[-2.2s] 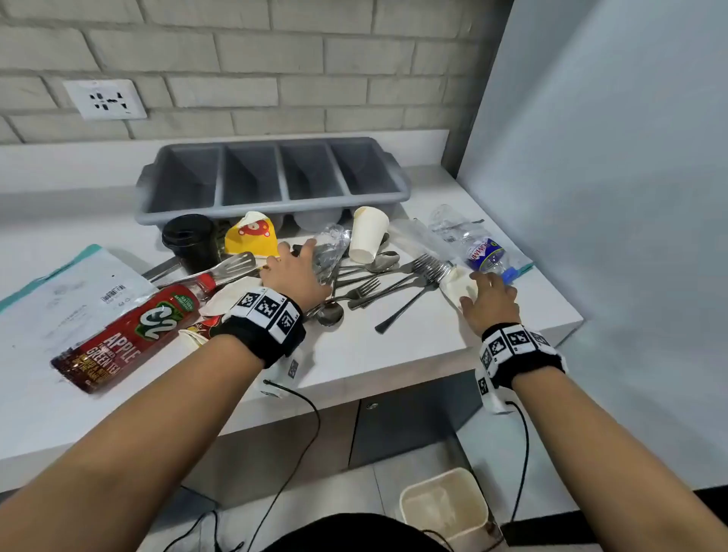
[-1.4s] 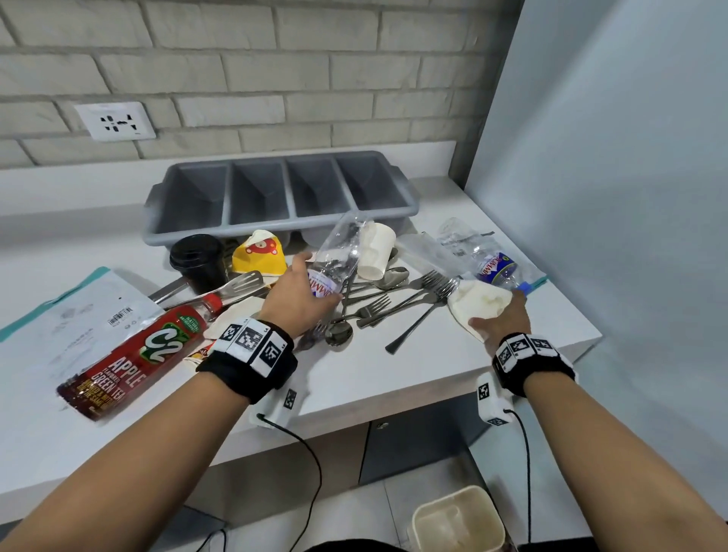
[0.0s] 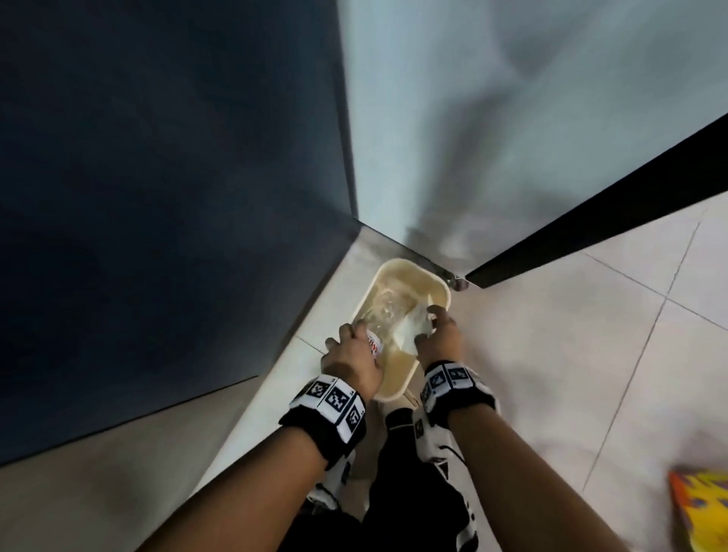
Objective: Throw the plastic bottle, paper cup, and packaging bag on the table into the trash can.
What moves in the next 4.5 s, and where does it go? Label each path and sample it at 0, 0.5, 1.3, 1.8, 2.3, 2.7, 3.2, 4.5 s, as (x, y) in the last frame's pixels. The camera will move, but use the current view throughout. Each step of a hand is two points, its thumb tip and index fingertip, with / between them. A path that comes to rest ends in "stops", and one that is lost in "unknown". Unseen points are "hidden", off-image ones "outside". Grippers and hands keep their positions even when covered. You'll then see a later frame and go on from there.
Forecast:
clear plastic water bottle: (380, 322) (362, 346) (362, 346) (362, 346) (362, 346) hidden hidden hidden
clear water bottle with blue cap: hidden hidden hidden hidden hidden hidden (423, 325) outside
translucent plastic wrapper: hidden hidden hidden hidden hidden (337, 288) (377, 309) hidden
left hand: (377, 364)/(361, 326) (381, 347)/(384, 334) unknown
right hand: (429, 339)/(427, 311) (430, 340)/(423, 325) unknown

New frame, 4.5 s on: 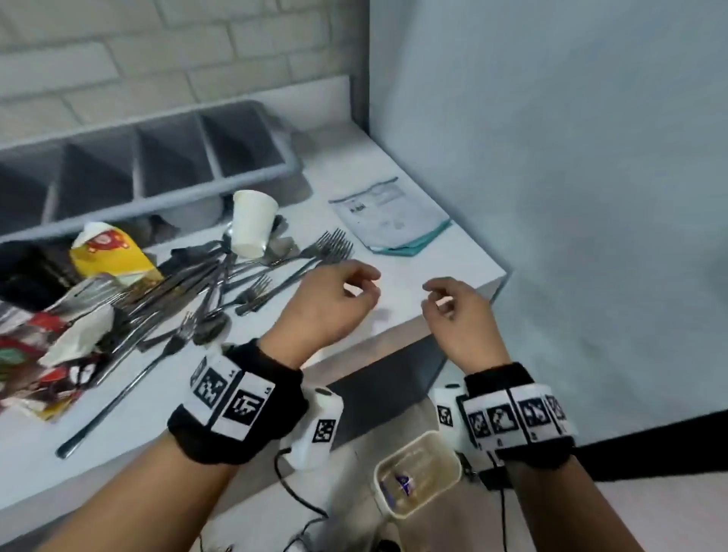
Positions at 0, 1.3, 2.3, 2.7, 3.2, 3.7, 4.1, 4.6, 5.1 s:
white paper cup: (253, 223) (339, 218) (410, 457) (404, 460) (401, 468) (392, 472) stops
teal and white packaging bag: (391, 217) (436, 225) (443, 479) (425, 463) (417, 472) (408, 486) stops
crushed white paper cup: (80, 336) (80, 336) (80, 336) (80, 336) (80, 336) (80, 336) (80, 336) (80, 336) (89, 318)
left hand: (379, 294)/(388, 284) (348, 239)/(322, 201) (416, 477)/(403, 449) (409, 476)/(398, 450) (399, 473)/(399, 459) (410, 429)/(412, 420) (267, 326)/(274, 311) (76, 345)/(56, 320) (79, 345)/(80, 305)
right hand: (430, 307)/(424, 293) (457, 251)/(450, 238) (446, 492)/(451, 489) (423, 476)/(429, 470) (414, 483)/(423, 477) (429, 464)/(424, 449) (341, 384)/(325, 368) (139, 292)/(130, 278) (119, 246)/(91, 230)

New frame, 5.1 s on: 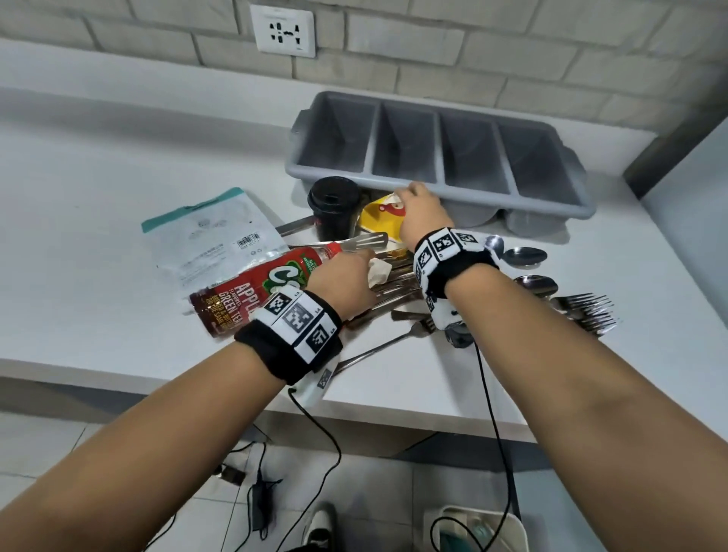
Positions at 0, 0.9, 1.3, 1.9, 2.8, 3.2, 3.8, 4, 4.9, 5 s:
crushed white paper cup: (378, 271) (476, 301) (628, 526) (497, 535) (466, 542) (453, 536) stops
crushed yellow bear paper cup: (384, 217) (533, 293) (678, 518) outside (489, 531) stops
red C2 tea bottle: (259, 289) (259, 289) (259, 289) (259, 289) (259, 289) (259, 289) (259, 289) (259, 289) (282, 280) (285, 284)
crushed multicolored paper cup: (340, 313) (340, 313) (340, 313) (340, 313) (340, 313) (340, 313) (340, 313) (340, 312) (339, 309) (349, 301)
left hand: (367, 291)/(372, 255) (468, 311)/(472, 294) outside/(644, 527) (518, 551)/(508, 537) (485, 551)/(482, 535) outside/(572, 541) (530, 386)/(536, 371) (389, 328)/(389, 313) (295, 305)/(276, 262) (294, 315)/(282, 263)
right hand: (416, 219)/(397, 194) (561, 288)/(568, 274) outside outside outside outside (563, 423)/(551, 401) (454, 359)/(442, 338) (345, 301)/(357, 271) (362, 289)/(374, 263)

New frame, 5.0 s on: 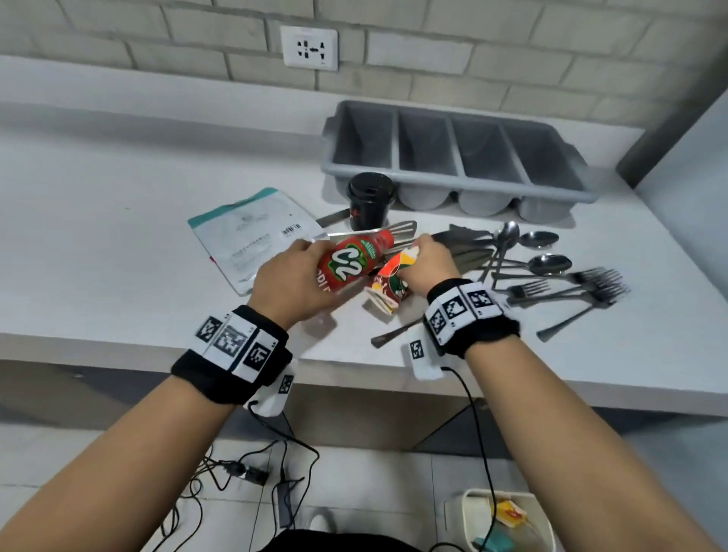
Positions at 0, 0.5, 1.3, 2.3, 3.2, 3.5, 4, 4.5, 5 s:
red C2 tea bottle: (339, 265) (596, 397) (539, 513) (533, 513) (542, 530) (542, 530) hidden hidden hidden
crushed multicolored paper cup: (391, 282) (617, 417) outside hidden hidden hidden hidden hidden hidden
teal and white packaging bag: (253, 236) (253, 236) (253, 236) (253, 236) (253, 236) (253, 236) (264, 228) (258, 231) (282, 177)
black lidded cup: (371, 200) (371, 200) (371, 200) (371, 200) (371, 200) (371, 200) (370, 201) (369, 202) (380, 184)
left hand: (354, 289)/(338, 246) (581, 417)/(561, 352) (551, 532)/(534, 502) (531, 529)/(528, 512) (637, 398)/(636, 382) (482, 319)/(487, 308) (293, 270)/(267, 222) (266, 275)/(259, 236) (216, 212)/(231, 167)
right hand: (405, 269)/(412, 246) (626, 411)/(646, 398) outside (533, 549)/(534, 544) (685, 372)/(670, 352) (556, 325)/(542, 309) (379, 221)/(377, 196) (348, 211)/(362, 176) (361, 191)/(376, 156)

